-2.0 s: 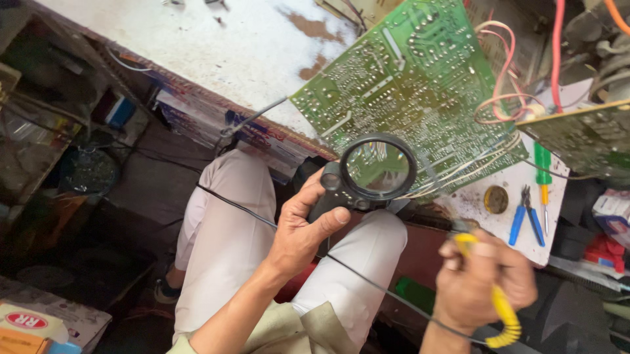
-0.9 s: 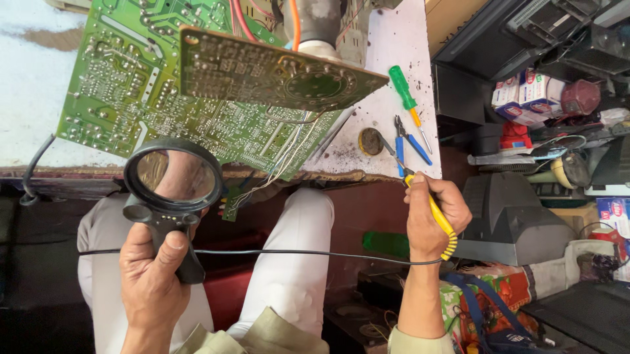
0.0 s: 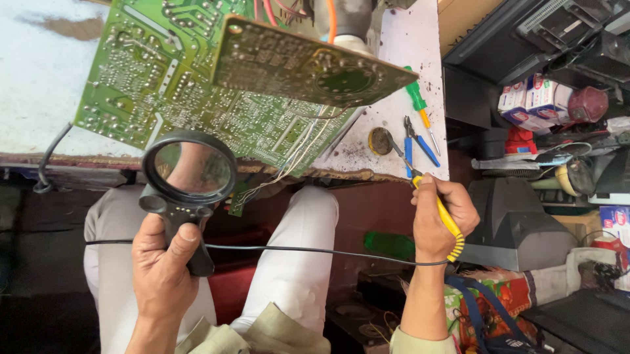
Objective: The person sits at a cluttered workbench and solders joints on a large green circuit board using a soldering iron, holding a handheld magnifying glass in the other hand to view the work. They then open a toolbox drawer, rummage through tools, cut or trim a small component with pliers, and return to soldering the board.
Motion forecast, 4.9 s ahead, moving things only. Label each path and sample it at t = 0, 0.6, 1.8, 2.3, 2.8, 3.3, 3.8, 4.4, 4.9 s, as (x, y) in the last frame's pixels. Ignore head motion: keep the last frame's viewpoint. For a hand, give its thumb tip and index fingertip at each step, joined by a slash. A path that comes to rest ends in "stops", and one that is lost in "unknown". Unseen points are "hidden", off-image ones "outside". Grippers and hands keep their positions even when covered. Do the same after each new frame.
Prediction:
black magnifying glass: (184, 195) (236, 173) (231, 173) stops
yellow soldering iron: (419, 181) (329, 190) (289, 174) (280, 183) (242, 206) (250, 203) (271, 191) (287, 184) (289, 188)
left hand: (189, 231)/(190, 204) (212, 214)/(214, 189) (198, 216)/(202, 185) (197, 216)/(201, 184) (199, 215)/(200, 184) (198, 216)/(201, 184) (197, 216)/(199, 184) (195, 217)/(200, 188) (197, 217)/(202, 189)
right hand: (430, 179)/(428, 185) (352, 182)/(345, 185) (311, 161)/(308, 163) (301, 172)/(302, 173) (264, 198)/(265, 190) (271, 196)/(274, 189) (292, 185)/(294, 179) (310, 175)/(310, 175) (311, 177)/(312, 178)

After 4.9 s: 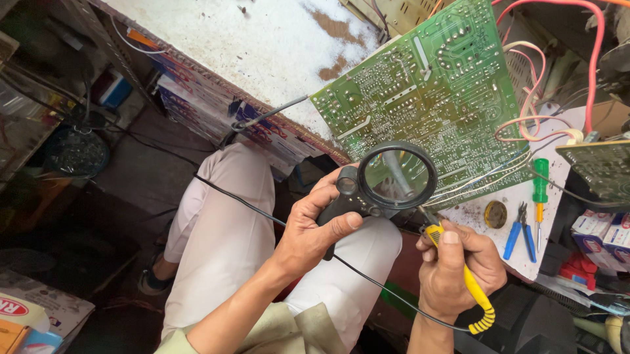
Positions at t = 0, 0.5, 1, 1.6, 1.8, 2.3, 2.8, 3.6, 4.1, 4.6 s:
black magnifying glass: (375, 195) (375, 196) (374, 193) (85, 160) outside (204, 36) (230, 46) (263, 59) stops
yellow soldering iron: (436, 234) (433, 232) (442, 235) outside outside outside hidden hidden hidden hidden
blue-handled cutting pliers: (521, 230) (521, 230) (521, 230) (521, 230) (521, 230) (521, 230) (521, 230) (516, 238) (509, 290) (321, 262)
wooden tool drawer: hidden hidden hidden hidden hidden hidden hidden (309, 156) (295, 155) (282, 167)
left hand: (360, 223)/(364, 200) (359, 224)/(364, 201) (357, 221)/(360, 201) (106, 186)/(106, 182) (4, 172)/(9, 172) (186, 75)/(185, 74) (275, 44)/(259, 41) (292, 152)/(296, 147) (291, 154)/(290, 130) (264, 200)/(255, 190)
right hand: (451, 233)/(450, 233) (448, 230)/(444, 232) (457, 238)/(451, 236) (128, 28)/outside outside (253, 204)/(248, 193) (307, 218)/(304, 208) (503, 247)/(523, 242) (536, 323)/(505, 292) (341, 269)/(314, 242)

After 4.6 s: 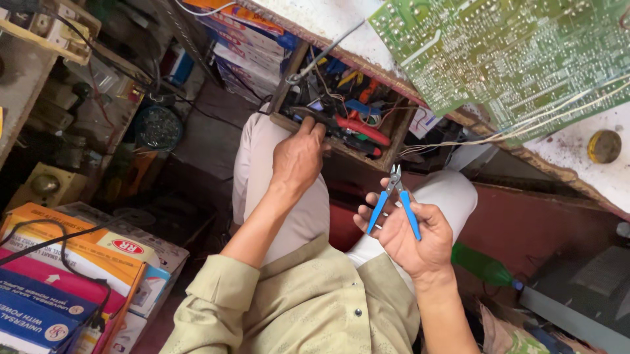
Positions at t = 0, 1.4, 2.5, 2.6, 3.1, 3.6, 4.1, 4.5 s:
blue-handled cutting pliers: (395, 200) (376, 211) (360, 202) (358, 201) (351, 194) (343, 188) (334, 180) (289, 150)
wooden tool drawer: (345, 110) (342, 108) (333, 120) (332, 119) (330, 121) (333, 122) (333, 114) (335, 111)
red-handled pliers: (352, 128) (352, 128) (352, 128) (352, 128) (352, 128) (352, 128) (352, 128) (350, 142)
left hand: (328, 146)/(320, 137) (333, 135)/(320, 136) (329, 175)/(326, 167) (330, 174)/(328, 168) (330, 174)/(328, 171) (331, 174)/(330, 171) (330, 171)/(332, 167) (329, 167)/(324, 158)
right hand: (417, 206)/(385, 182) (374, 213)/(369, 200) (348, 203)/(352, 191) (346, 202)/(351, 190) (413, 351)/(400, 308) (329, 349)/(299, 312) (320, 186)/(332, 164) (290, 159)/(286, 134)

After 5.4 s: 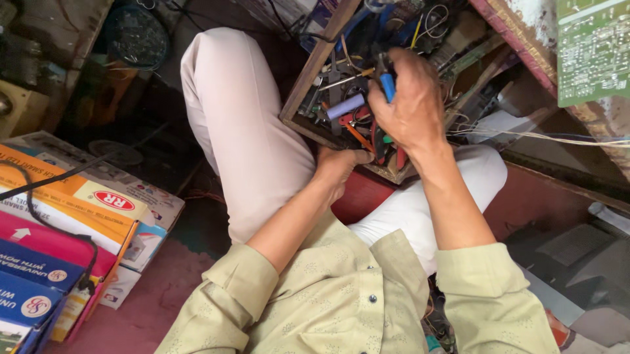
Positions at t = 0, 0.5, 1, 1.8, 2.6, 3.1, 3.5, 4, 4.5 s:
blue-handled cutting pliers: (386, 79) (456, 25) (407, 44) (415, 186) (410, 157) (402, 139) (398, 140) (450, 154) (441, 159)
wooden tool drawer: (379, 88) (380, 90) (381, 91) (386, 91) (387, 87) (385, 92) (389, 88) (403, 72) (399, 64)
red-handled pliers: (394, 148) (415, 103) (397, 81) (414, 63) stops
red tape roll: hidden (415, 131) (415, 131) (415, 131) (415, 131) (396, 140) (406, 129) (416, 118) (416, 118)
left hand: (376, 152)/(370, 129) (380, 154)/(373, 130) (382, 157)/(374, 131) (359, 163)/(363, 150) (364, 165)/(368, 147) (366, 164)/(371, 148) (365, 161)/(367, 155) (394, 148)/(391, 142) (388, 133)/(383, 115)
right hand: (373, 81)/(390, 55) (436, 11)/(450, 10) (401, 45)/(414, 23) (411, 177)/(409, 160) (396, 140)/(414, 127) (391, 119)/(439, 110) (386, 126)/(429, 111) (425, 149)/(436, 139) (421, 153)/(430, 137)

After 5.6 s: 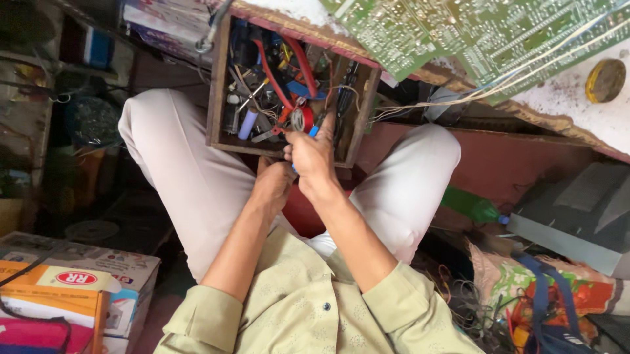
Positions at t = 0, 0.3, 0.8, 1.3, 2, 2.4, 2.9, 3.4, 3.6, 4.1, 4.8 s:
blue-handled cutting pliers: (310, 136) (307, 138) (332, 186) (343, 133) (326, 140) (338, 154) (334, 158) (257, 137) (254, 134) (248, 125) (240, 115)
wooden tool drawer: (292, 90) (293, 93) (294, 89) (292, 88) (292, 86) (293, 85) (291, 82) (290, 73) stops
red tape roll: (301, 119) (303, 122) (269, 135) stops
left hand: (300, 161)/(298, 136) (300, 159)/(299, 136) (305, 165)/(305, 136) (304, 163)/(302, 132) (297, 164)/(286, 126) (296, 163)/(288, 126) (298, 163)/(289, 126) (300, 145)/(279, 117) (298, 158)/(279, 126) (297, 158)/(286, 128) (298, 150)/(293, 128)
right hand: (289, 134)/(333, 103) (288, 145)/(330, 104) (319, 183)/(328, 155) (323, 120)/(327, 124) (335, 147)/(321, 122) (339, 159)/(329, 128) (339, 162)/(326, 131) (267, 138)/(237, 113) (263, 125)/(234, 100) (300, 132)/(272, 103) (231, 127)/(232, 99)

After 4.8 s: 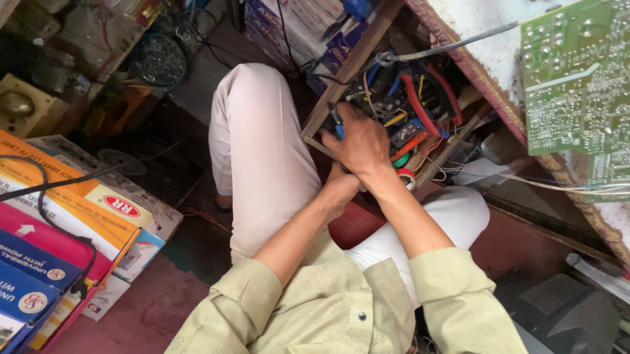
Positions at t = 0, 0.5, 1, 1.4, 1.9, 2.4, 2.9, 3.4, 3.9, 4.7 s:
blue-handled cutting pliers: (338, 125) (417, 85) (367, 108) (334, 123) (328, 120) (327, 122) (326, 122) (344, 126) (425, 171) (420, 207)
wooden tool drawer: (396, 108) (392, 110) (395, 106) (394, 101) (394, 98) (391, 102) (392, 101) (393, 98) (397, 107) (424, 102)
left hand: (373, 175)/(368, 153) (370, 179)/(371, 161) (371, 179)/(374, 170) (368, 179)/(371, 165) (366, 175)/(369, 168) (370, 172)/(370, 170) (369, 170)/(370, 168) (370, 176)/(366, 161) (384, 167)/(387, 142) (417, 161)/(414, 164)
right hand: (325, 132)/(337, 109) (394, 74)/(414, 51) (342, 128)/(334, 118) (329, 119)/(334, 114) (324, 116)/(328, 111) (323, 117)/(321, 107) (322, 113)/(320, 105) (336, 128)/(334, 111) (408, 143)/(418, 132) (409, 186)/(416, 187)

